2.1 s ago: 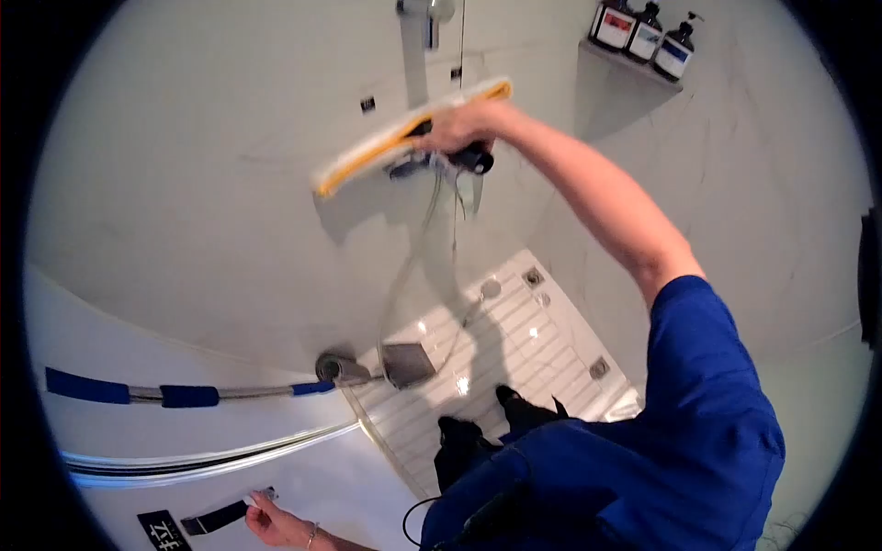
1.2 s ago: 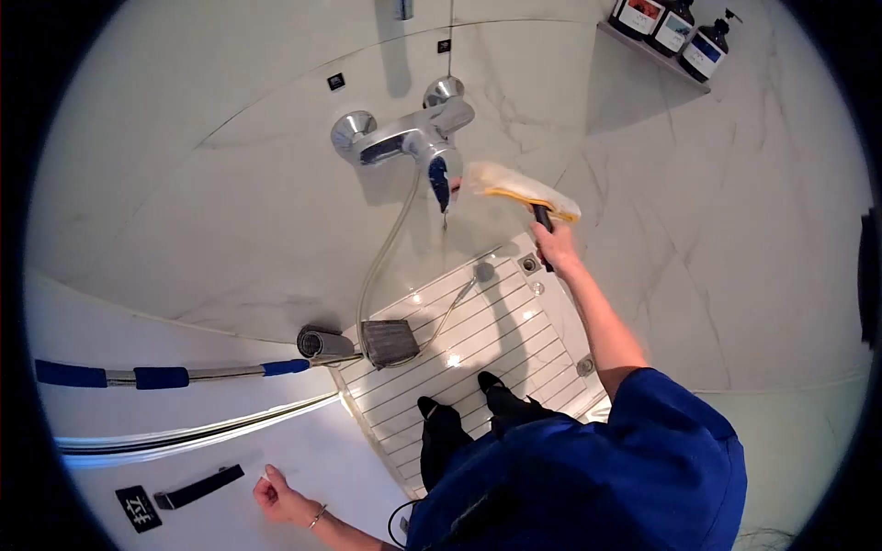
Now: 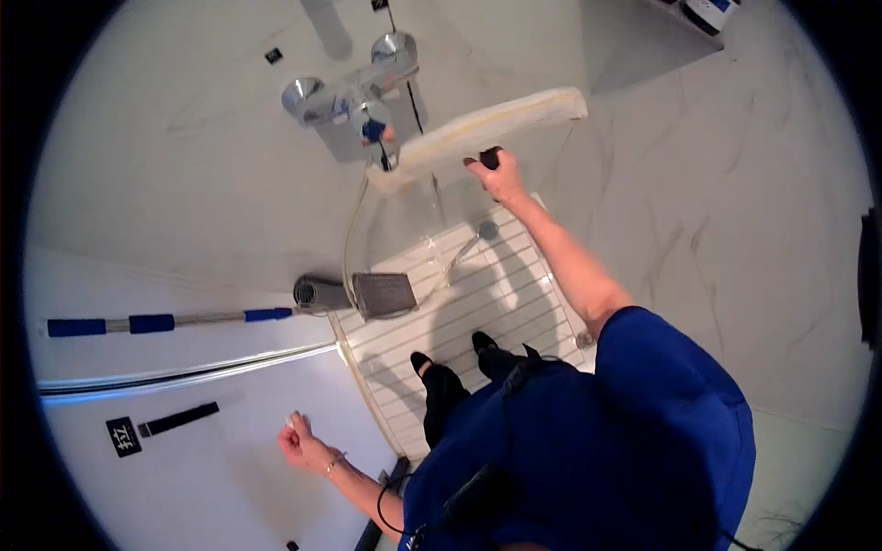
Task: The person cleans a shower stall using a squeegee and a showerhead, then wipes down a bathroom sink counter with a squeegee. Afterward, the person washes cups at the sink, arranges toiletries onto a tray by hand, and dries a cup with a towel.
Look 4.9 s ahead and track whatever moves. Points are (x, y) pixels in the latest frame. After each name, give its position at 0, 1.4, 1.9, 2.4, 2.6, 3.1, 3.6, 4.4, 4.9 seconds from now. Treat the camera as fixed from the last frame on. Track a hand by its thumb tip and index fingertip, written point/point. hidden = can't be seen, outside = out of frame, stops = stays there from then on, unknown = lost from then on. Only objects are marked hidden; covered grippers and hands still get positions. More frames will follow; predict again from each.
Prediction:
white and yellow squeegee with black handle: (480, 131) (494, 296) (499, 275) (546, 227) (575, 213) (542, 249) (517, 278) (613, 275) (596, 260)
chrome handheld showerhead with hose: (484, 234) (482, 235) (471, 251) (487, 250) (534, 229) (520, 214) (472, 243) (323, 262) (297, 151)
left hand: (296, 417)/(293, 424) (387, 328)/(380, 327) (394, 306)/(406, 309) (364, 360)/(376, 371) (340, 386)/(350, 394) (495, 241)/(504, 250) (511, 228)/(525, 243) (427, 308)/(420, 305) (425, 170)/(416, 162)
right hand: (467, 166)/(480, 165) (498, 319)/(502, 326) (488, 295)/(487, 304) (526, 235)/(511, 237) (548, 225)/(544, 223) (529, 290)/(533, 274) (517, 314)/(515, 297) (591, 292)/(595, 300) (578, 287)/(582, 294)

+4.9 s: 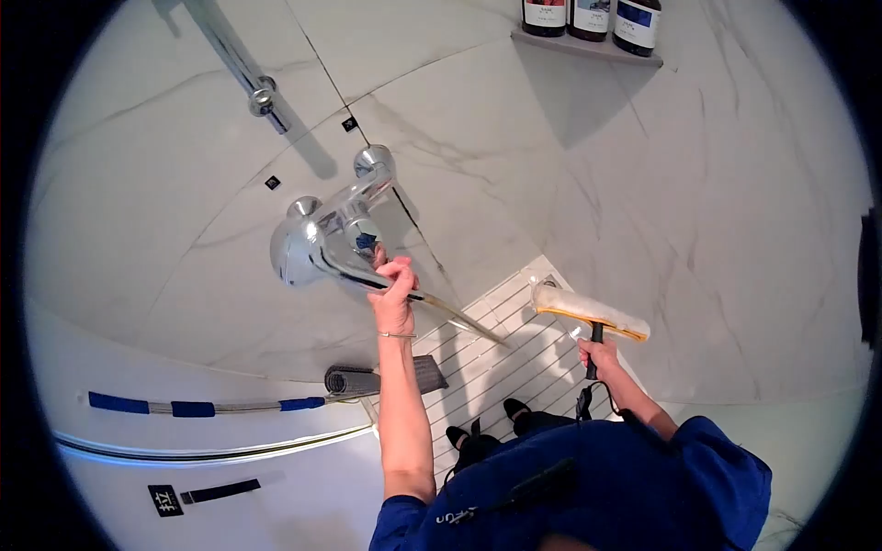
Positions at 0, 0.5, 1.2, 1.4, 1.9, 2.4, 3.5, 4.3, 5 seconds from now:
white and yellow squeegee with black handle: (593, 313) (591, 323) (552, 329) (558, 338) (579, 342) (587, 347) (621, 356) (609, 415) (603, 453)
chrome handheld showerhead with hose: (310, 256) (233, 338) hidden hidden (54, 362) hidden outside hidden (620, 237)
left hand: (407, 272)/(399, 267) (342, 335)/(330, 327) unknown
right hand: (581, 342)/(585, 347) (582, 351)/(587, 355) (554, 360)/(561, 361) (559, 368)/(566, 366) (579, 373)/(582, 376) (584, 373)/(587, 378) (602, 379)/(607, 385) (580, 426)/(582, 433) (579, 453)/(579, 464)

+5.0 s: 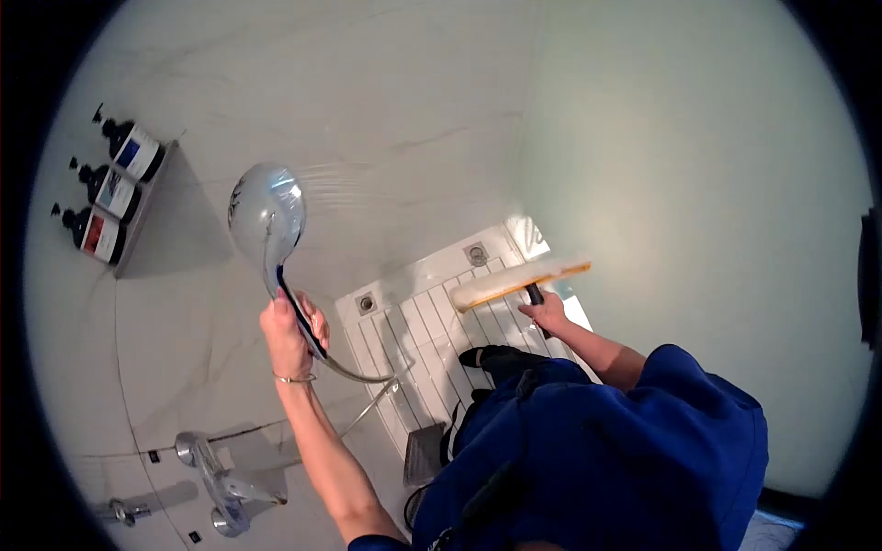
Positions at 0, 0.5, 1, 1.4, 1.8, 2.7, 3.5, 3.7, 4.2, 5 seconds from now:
white and yellow squeegee with black handle: (524, 282) (352, 244) (351, 217) (349, 211) (347, 219) (324, 240) (318, 221) (313, 224) (219, 280) (196, 492)
chrome handheld showerhead with hose: (269, 227) (283, 237) (285, 227) (289, 269) (271, 259) (259, 250) (284, 314) (274, 322) (273, 390) (296, 425)
left hand: (268, 284)/(298, 304) (305, 279)/(322, 295) (303, 267)/(324, 283) (308, 295)/(325, 308) (294, 293)/(310, 305) (275, 284)/(307, 293) (305, 335)/(327, 344) (298, 344)/(321, 349) (315, 384)/(331, 388) (333, 412)/(356, 408)
right hand: (519, 307)/(531, 308) (370, 297)/(371, 283) (370, 251)/(368, 235) (357, 246)/(359, 233) (349, 238)/(360, 240) (341, 271)/(347, 266) (348, 246)/(348, 240) (341, 251)/(341, 245) (255, 303)/(269, 295) (187, 480)/(182, 466)

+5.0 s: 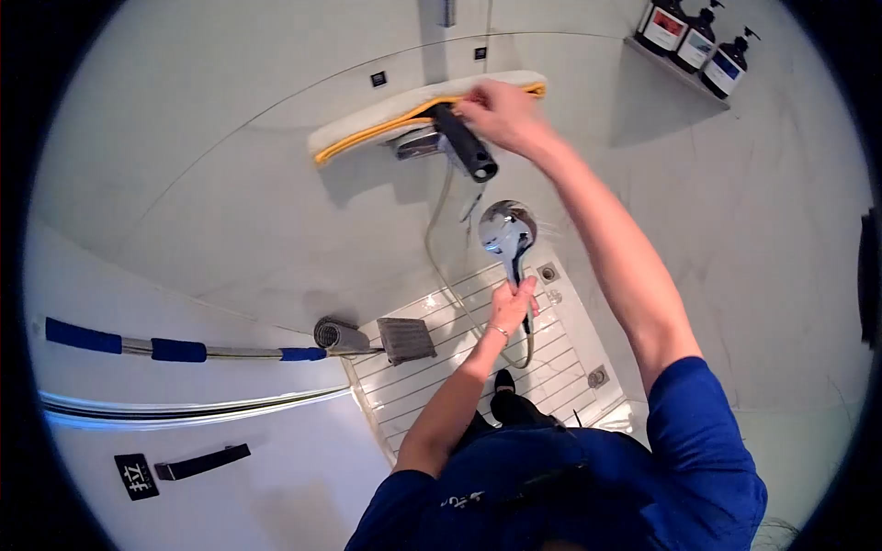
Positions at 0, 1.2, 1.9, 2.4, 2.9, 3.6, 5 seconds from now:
chrome handheld showerhead with hose: (509, 236) (632, 246) (348, 293) (379, 284) (442, 297) (415, 266) (510, 261)
left hand: (532, 278)/(531, 299) (324, 404)/(324, 405) (306, 427)/(309, 425) (427, 295)/(437, 302) (495, 311)/(498, 316) (468, 277)/(467, 298) (477, 202)/(468, 208)
right hand: (469, 108)/(477, 104) (590, 291)/(595, 298) (389, 335)/(406, 319) (448, 325)/(452, 307) (464, 251)/(455, 246) (475, 303)/(468, 277) (550, 313)/(561, 292)

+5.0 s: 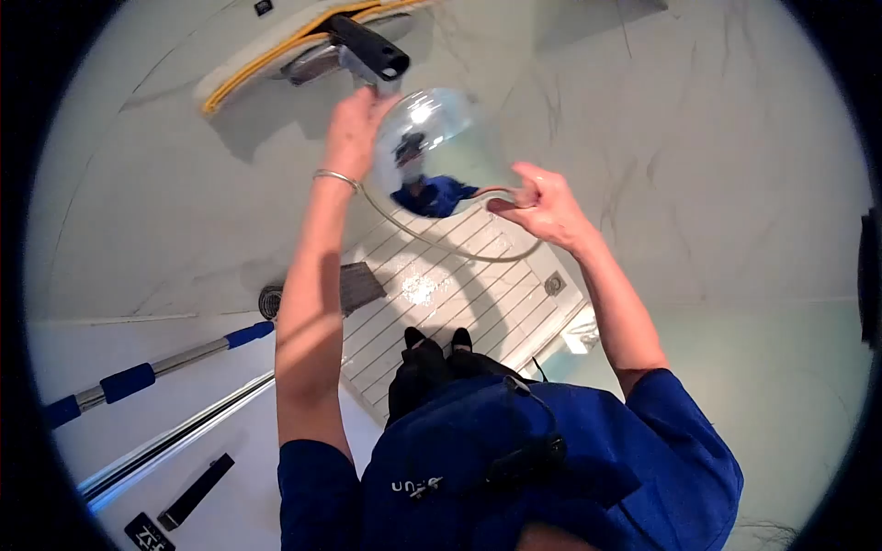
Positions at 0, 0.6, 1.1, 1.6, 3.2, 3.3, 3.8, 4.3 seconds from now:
chrome handheld showerhead with hose: (441, 158) (604, 177) (463, 227) (279, 259) hidden hidden hidden (552, 522)
frosted glass shower door with black handle: (241, 482) (241, 482) (241, 482) (241, 482) hidden hidden hidden (413, 454)
left hand: (391, 101)/(382, 112) (369, 246)/(365, 250) (299, 420)/(302, 420) (246, 480)/(230, 481) unknown
right hand: (498, 208)/(506, 184) (590, 224)/(597, 226) (493, 259)/(499, 248) (330, 281)/(340, 263) unknown

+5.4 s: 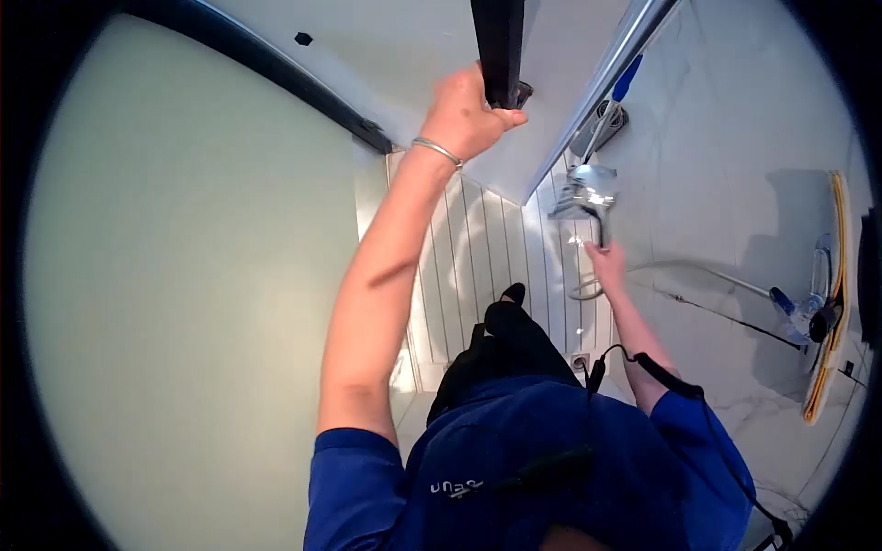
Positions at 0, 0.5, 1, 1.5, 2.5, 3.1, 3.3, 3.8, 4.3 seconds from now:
chrome handheld showerhead with hose: (590, 197) (610, 187) (618, 124) (626, 160) (569, 135) (525, 151) (536, 110) (544, 60) (479, 83)
frosted glass shower door with black handle: (434, 69) (432, 128) (260, 205) (382, 113) stops
left hand: (523, 115)/(507, 94) (485, 212)/(458, 185) (279, 336)/(270, 329) (409, 210)/(426, 195) (572, 77)/(580, 89) (556, 81)/(556, 86) (546, 51)/(547, 54) (520, 15)/(521, 17) outside
right hand: (585, 245)/(597, 248) (602, 230)/(613, 235) (600, 169)/(609, 175) (606, 189)/(615, 203) (543, 147)/(545, 165) (482, 148)/(477, 154) (497, 117)/(495, 124) (515, 78)/(517, 80) (456, 98)/(457, 99)

